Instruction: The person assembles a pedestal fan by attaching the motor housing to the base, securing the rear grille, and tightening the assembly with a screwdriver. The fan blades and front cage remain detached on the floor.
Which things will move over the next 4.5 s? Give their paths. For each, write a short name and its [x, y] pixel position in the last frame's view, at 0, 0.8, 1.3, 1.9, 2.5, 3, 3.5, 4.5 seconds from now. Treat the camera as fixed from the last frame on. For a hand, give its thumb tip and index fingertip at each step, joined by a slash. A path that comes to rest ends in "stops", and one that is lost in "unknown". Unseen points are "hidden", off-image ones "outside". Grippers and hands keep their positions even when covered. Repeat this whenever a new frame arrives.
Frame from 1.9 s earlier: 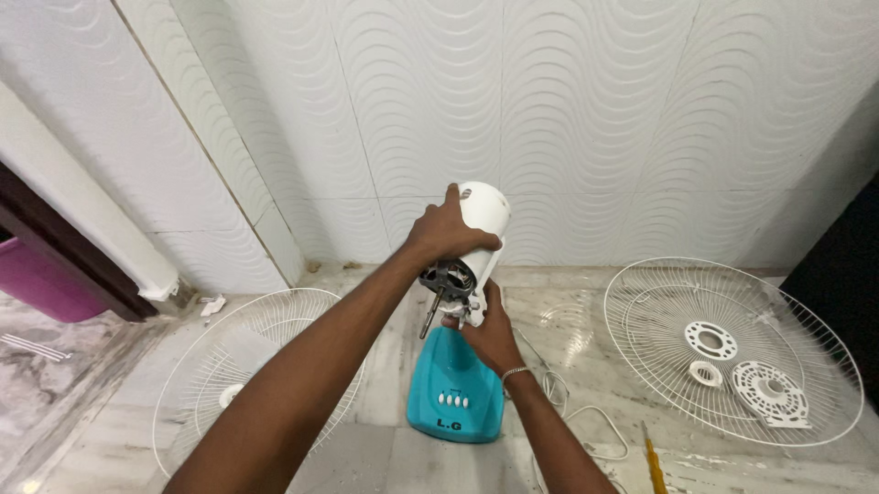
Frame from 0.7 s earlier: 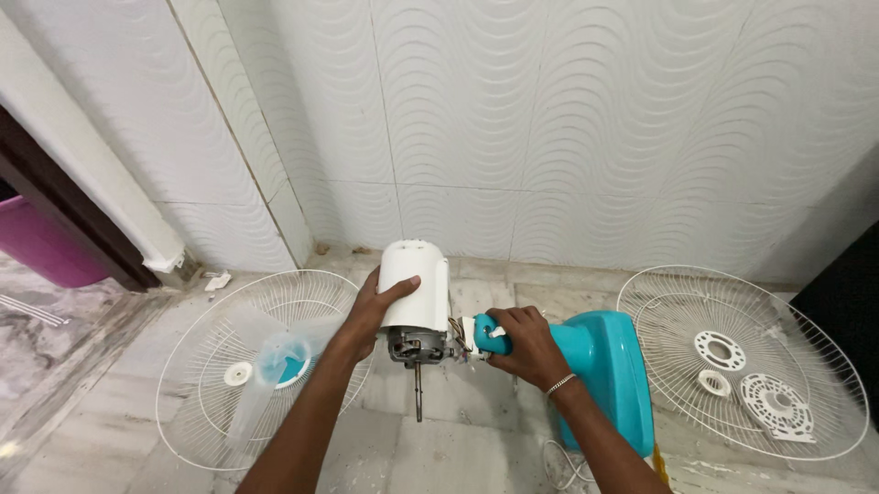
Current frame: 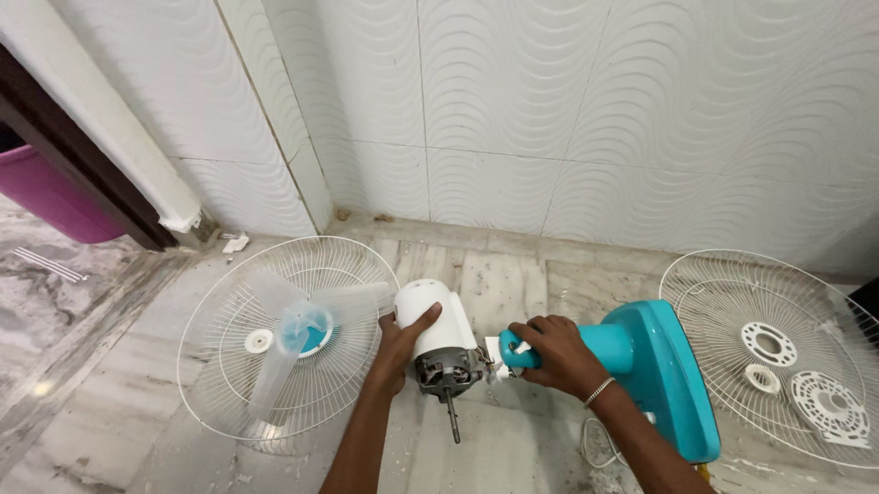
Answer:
teal fan base with stand and motor: [618, 354] [631, 353] [639, 360] [644, 370] [639, 361] [646, 365] [647, 361] [641, 350]
white cylindrical motor housing: [434, 320] [436, 321] [448, 331] [458, 335] [450, 325] [458, 336] [458, 332] [448, 328]
left hand: [438, 304]/[408, 304] [432, 308]/[408, 287] [448, 319]/[423, 299] [461, 324]/[419, 296] [438, 318]/[421, 299] [454, 328]/[428, 302] [449, 324]/[432, 300] [436, 315]/[424, 289]
right hand: [524, 374]/[511, 330] [530, 382]/[511, 334] [533, 375]/[517, 330] stops

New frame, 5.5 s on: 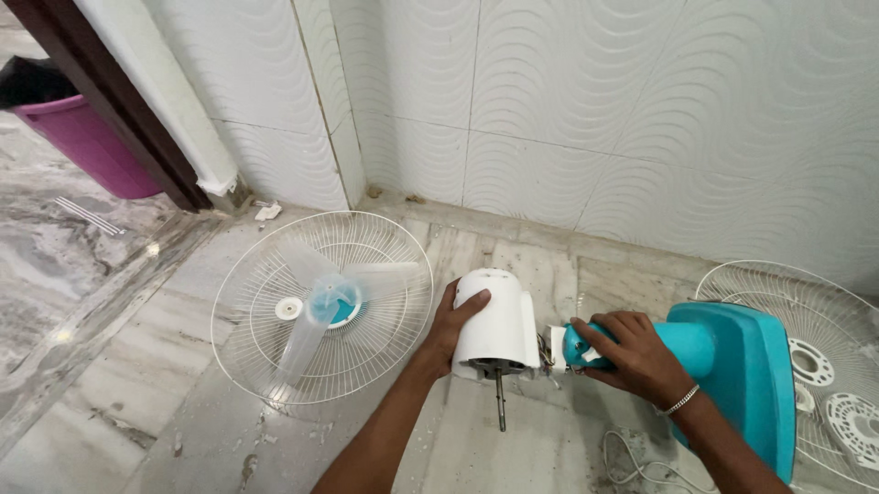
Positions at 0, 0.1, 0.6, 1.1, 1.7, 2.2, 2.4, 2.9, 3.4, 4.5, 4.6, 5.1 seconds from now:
teal fan base with stand and motor: [698, 354] [697, 351] [705, 360] [692, 367] [678, 359] [671, 351] [671, 348] [670, 341] stops
white cylindrical motor housing: [496, 321] [508, 334] [505, 326] [501, 328] [505, 337] stops
left hand: [491, 298]/[480, 281] [507, 310]/[493, 283] [496, 300]/[491, 286] [488, 299]/[470, 308] [503, 323]/[490, 318] [508, 332]/[484, 352] [520, 354]/[472, 336] [528, 384]/[480, 323] [513, 368]/[478, 327] [515, 371]/[478, 330] [518, 375]/[477, 330] [526, 381]/[480, 328]
right hand: [584, 374]/[571, 322] [586, 372]/[574, 318] [586, 374]/[566, 316] [575, 369]/[561, 317] [573, 370]/[557, 318] [573, 368]/[561, 318] [576, 369]/[566, 317] [541, 380]/[545, 360] [531, 377]/[531, 364] [533, 381]/[535, 366] [533, 382]/[538, 364] [545, 381]/[542, 358]

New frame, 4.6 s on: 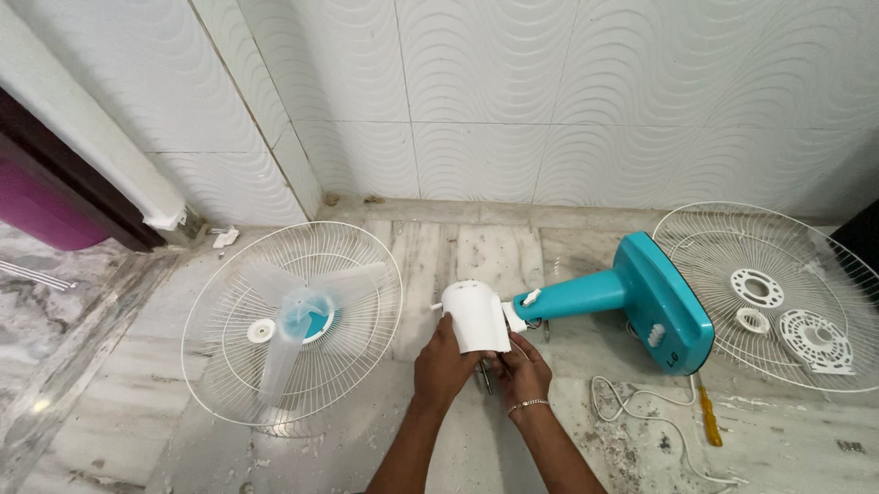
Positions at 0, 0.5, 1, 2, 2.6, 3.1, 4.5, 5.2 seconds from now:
white cylindrical motor housing: [475, 317] [475, 316] [471, 319] [470, 317] [468, 321] [467, 320] [469, 319] [456, 324]
left hand: [488, 350]/[443, 315] [495, 354]/[445, 312] [480, 330]/[438, 319] [489, 369]/[439, 317] [487, 373]/[436, 323] [494, 388]/[432, 332] [491, 379]/[438, 346] [467, 359]/[450, 364]
right hand: [505, 355]/[508, 337] [513, 351]/[509, 330] [528, 349]/[526, 342] [653, 329]/[687, 281] [653, 336]/[688, 298] [654, 334]/[687, 302] [659, 337]/[690, 283] [660, 318]/[671, 262]

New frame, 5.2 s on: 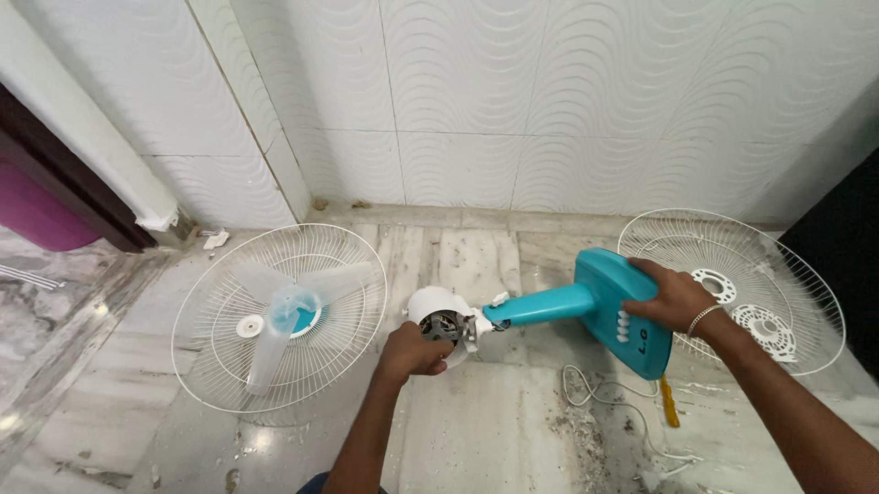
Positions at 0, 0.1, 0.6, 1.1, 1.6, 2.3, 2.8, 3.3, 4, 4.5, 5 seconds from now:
left hand: [447, 350]/[432, 354] [447, 343]/[429, 354] [431, 308]/[416, 305] [428, 315]/[404, 267] [433, 313]/[416, 271] [439, 291]/[399, 284] [436, 277]/[402, 283] [444, 281]/[419, 271] [453, 282]/[424, 272] [450, 282]/[420, 273] [449, 281]/[419, 278]
right hand: [623, 310]/[633, 260] [626, 306]/[632, 259] [605, 273]/[617, 238] [593, 288]/[637, 231] [613, 318]/[627, 271] [579, 241]/[586, 217] [604, 302]/[660, 259] [620, 300]/[658, 262] [617, 308]/[680, 265] [653, 342]/[697, 302] [696, 344]/[702, 341]

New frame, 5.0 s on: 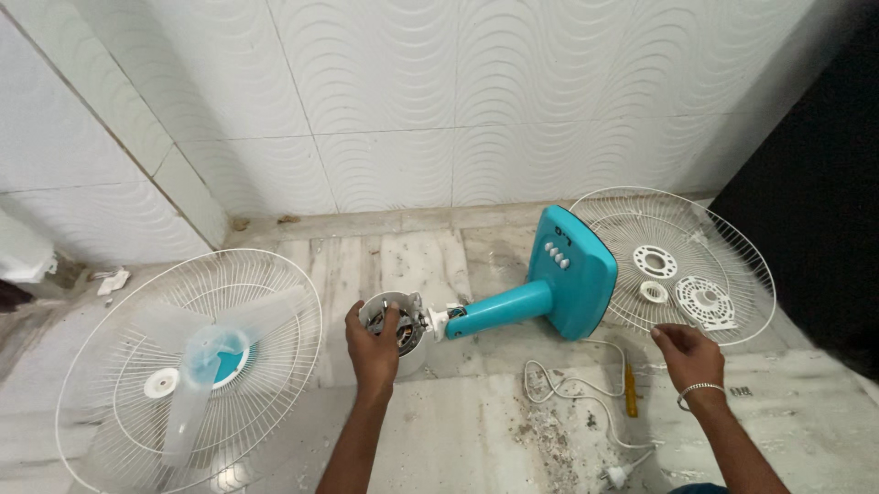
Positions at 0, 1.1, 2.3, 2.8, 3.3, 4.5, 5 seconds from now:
white perforated round motor cover: [705, 302] [703, 300] [749, 273] [623, 238] [428, 303] [375, 311] [379, 316]
left hand: [394, 305]/[361, 304] [391, 307]/[359, 305] [394, 310]/[366, 305] [392, 314]/[364, 307] [392, 317]/[363, 306] [387, 326]/[364, 298] [364, 338]/[346, 297]
right hand: [654, 334]/[659, 330] [692, 325]/[715, 298] [715, 311]/[775, 286] [618, 293]/[656, 226] [460, 348]/[448, 296] [411, 341]/[396, 302] [417, 343]/[395, 305]

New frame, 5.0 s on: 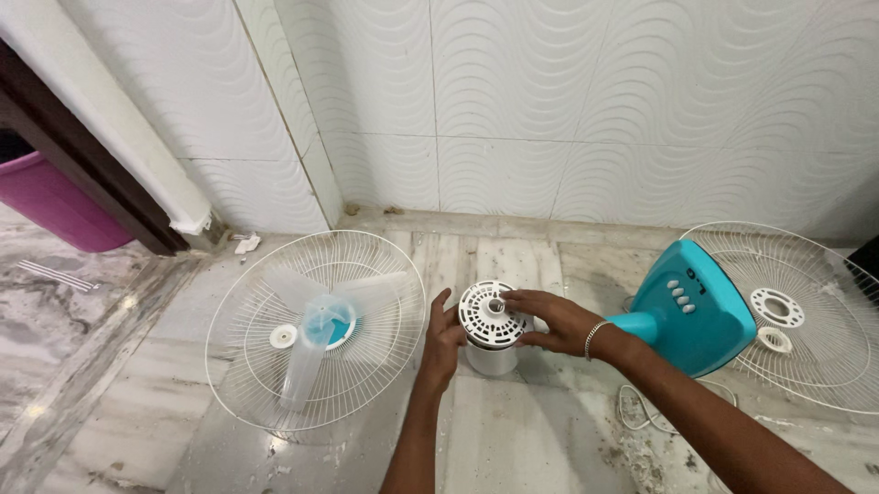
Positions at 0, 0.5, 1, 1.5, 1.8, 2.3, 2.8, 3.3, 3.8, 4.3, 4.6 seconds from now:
left hand: [464, 332]/[448, 291] [467, 315]/[453, 298] [472, 318]/[457, 298] [473, 320]/[476, 308] [473, 320]/[472, 311] [474, 321]/[471, 310] [475, 322]/[472, 314] [487, 345]/[467, 299] [497, 362]/[472, 294] stops
right hand: [517, 345]/[499, 305] [523, 346]/[497, 310] [523, 350]/[503, 299] [525, 354]/[517, 297] [523, 352]/[523, 301] [527, 348]/[517, 300] [529, 343]/[517, 294] [529, 351]/[516, 300] [530, 348]/[518, 302] stops

